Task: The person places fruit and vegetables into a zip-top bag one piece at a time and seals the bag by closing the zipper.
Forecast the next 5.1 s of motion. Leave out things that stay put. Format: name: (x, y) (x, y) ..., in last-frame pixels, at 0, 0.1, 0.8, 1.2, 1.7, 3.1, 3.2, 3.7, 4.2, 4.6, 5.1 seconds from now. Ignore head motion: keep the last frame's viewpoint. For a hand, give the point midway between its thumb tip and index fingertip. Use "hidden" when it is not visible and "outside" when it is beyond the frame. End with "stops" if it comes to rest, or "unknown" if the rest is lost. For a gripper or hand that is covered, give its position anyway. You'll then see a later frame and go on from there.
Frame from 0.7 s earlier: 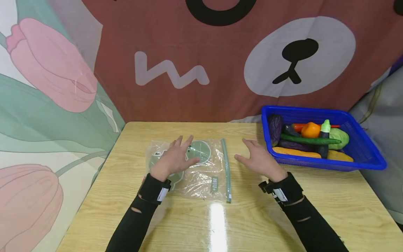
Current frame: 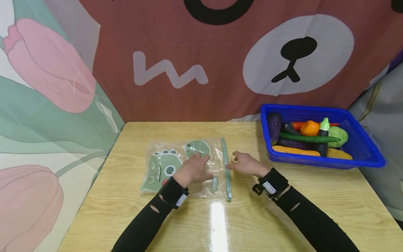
clear zip-top bag with green print: (187, 168) (187, 168) (187, 167) (187, 167) (188, 165) (199, 152) (200, 152) (203, 151) (208, 152) (212, 152) (214, 150)
left hand: (213, 167) (215, 169) (221, 170) (223, 167) (217, 158) (192, 138) (191, 140) (203, 147) (201, 142) (208, 145) (216, 142)
right hand: (232, 159) (231, 160) (227, 160) (224, 158) (222, 156) (240, 154) (241, 154) (240, 153) (243, 153) (244, 152) (255, 143)

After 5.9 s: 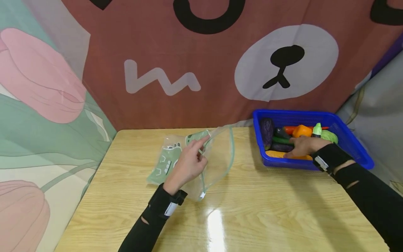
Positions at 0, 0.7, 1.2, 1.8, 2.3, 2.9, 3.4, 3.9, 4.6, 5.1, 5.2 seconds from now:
clear zip-top bag with green print: (199, 158) (198, 158) (197, 158) (196, 157) (196, 157) (195, 156) (196, 156) (199, 157) (205, 161) (207, 158) (207, 158)
long yellow-orange papaya: (285, 155) hidden hidden (288, 154) (283, 147) (279, 139) (274, 133) (234, 145) (207, 165) stops
left hand: (208, 146) (207, 146) (205, 145) (201, 142) (201, 141) (201, 141) (203, 140) (207, 143) stops

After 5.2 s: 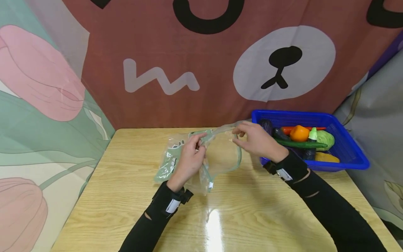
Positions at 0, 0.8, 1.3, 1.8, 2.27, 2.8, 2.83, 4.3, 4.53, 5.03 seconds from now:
plump dark purple sweet potato: (266, 127) (263, 134) (264, 133) (265, 135) (265, 125) (266, 117) (265, 117) (214, 159) (213, 155) (207, 162)
right hand: (235, 138) (269, 120) (266, 124) (266, 128) (268, 115) (272, 108) (271, 109) (214, 158) (212, 155) (218, 155)

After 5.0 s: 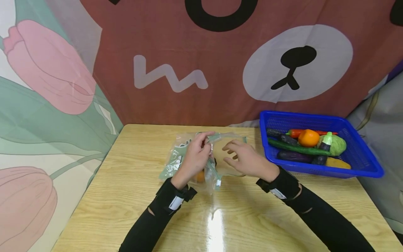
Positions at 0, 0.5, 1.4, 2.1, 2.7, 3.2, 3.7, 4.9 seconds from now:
green cucumber: (300, 149) (300, 149) (293, 149) (294, 144) (296, 138) (294, 143) (265, 158) (219, 155)
right hand: (225, 154) (273, 125) (298, 150) (300, 145) (308, 141) (313, 150) (284, 162) (229, 155)

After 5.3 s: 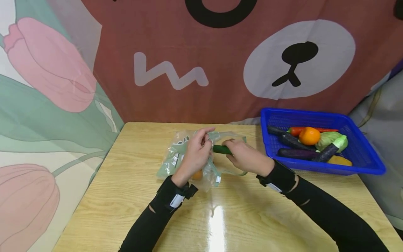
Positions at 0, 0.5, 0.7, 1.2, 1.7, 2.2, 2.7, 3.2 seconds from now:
green cucumber: (218, 148) (217, 153) (218, 157) stops
right hand: (227, 152) (220, 152) (224, 153) (254, 138) (274, 133) (291, 133) (306, 131) unknown

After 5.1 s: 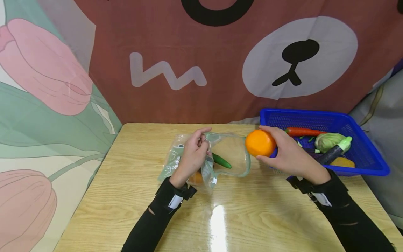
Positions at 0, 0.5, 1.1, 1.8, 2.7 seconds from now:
round orange fruit: (260, 143) (231, 159) (217, 163) stops
right hand: (260, 143) (232, 157) (217, 165) (223, 161) (287, 141)

